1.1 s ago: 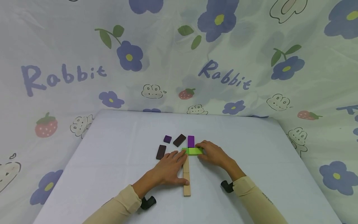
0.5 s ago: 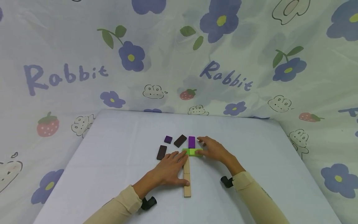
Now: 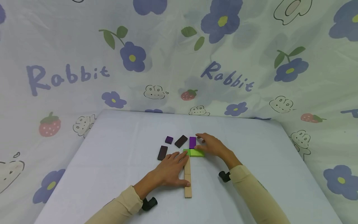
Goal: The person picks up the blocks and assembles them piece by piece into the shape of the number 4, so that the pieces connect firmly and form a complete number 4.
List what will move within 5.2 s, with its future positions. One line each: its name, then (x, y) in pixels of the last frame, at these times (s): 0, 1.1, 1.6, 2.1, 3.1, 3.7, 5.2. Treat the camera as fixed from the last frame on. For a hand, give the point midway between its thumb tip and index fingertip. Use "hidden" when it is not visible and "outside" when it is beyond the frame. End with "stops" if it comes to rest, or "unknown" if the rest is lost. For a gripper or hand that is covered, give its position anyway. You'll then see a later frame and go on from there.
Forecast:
right hand: (189, 142) (185, 142) (183, 142) (182, 143) (182, 143) (182, 143) (184, 158)

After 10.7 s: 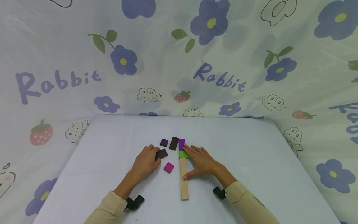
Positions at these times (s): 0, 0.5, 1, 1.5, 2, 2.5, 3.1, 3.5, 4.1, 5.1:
dark brown rectangular block: (161, 154) (166, 155) (172, 154) stops
left hand: (152, 156) (158, 156) (164, 155) (166, 155) (166, 155) (166, 155) (167, 155) (168, 155) (168, 155) (167, 163)

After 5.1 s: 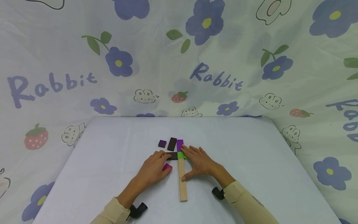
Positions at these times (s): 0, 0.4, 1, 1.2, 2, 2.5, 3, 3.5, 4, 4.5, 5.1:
magenta square block: (168, 167) (168, 167) (168, 168) (169, 168) (166, 166) (164, 163) (162, 160) (161, 158) stops
left hand: (165, 164) (165, 168) (163, 170) (163, 170) (161, 168) (160, 165) (158, 162) (156, 160) (154, 157) stops

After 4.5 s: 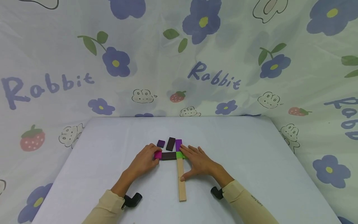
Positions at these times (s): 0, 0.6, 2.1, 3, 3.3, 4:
left hand: (153, 157) (153, 157) (153, 156) (157, 147) (161, 143) (168, 145)

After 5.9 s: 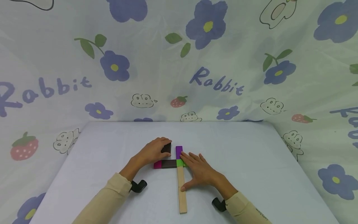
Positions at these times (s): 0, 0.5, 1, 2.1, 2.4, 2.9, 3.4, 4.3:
dark brown rectangular block: (167, 149) (168, 149) (166, 150) (158, 151) stops
left hand: (165, 149) (165, 149) (163, 151) (156, 152) (155, 152) (156, 155) stops

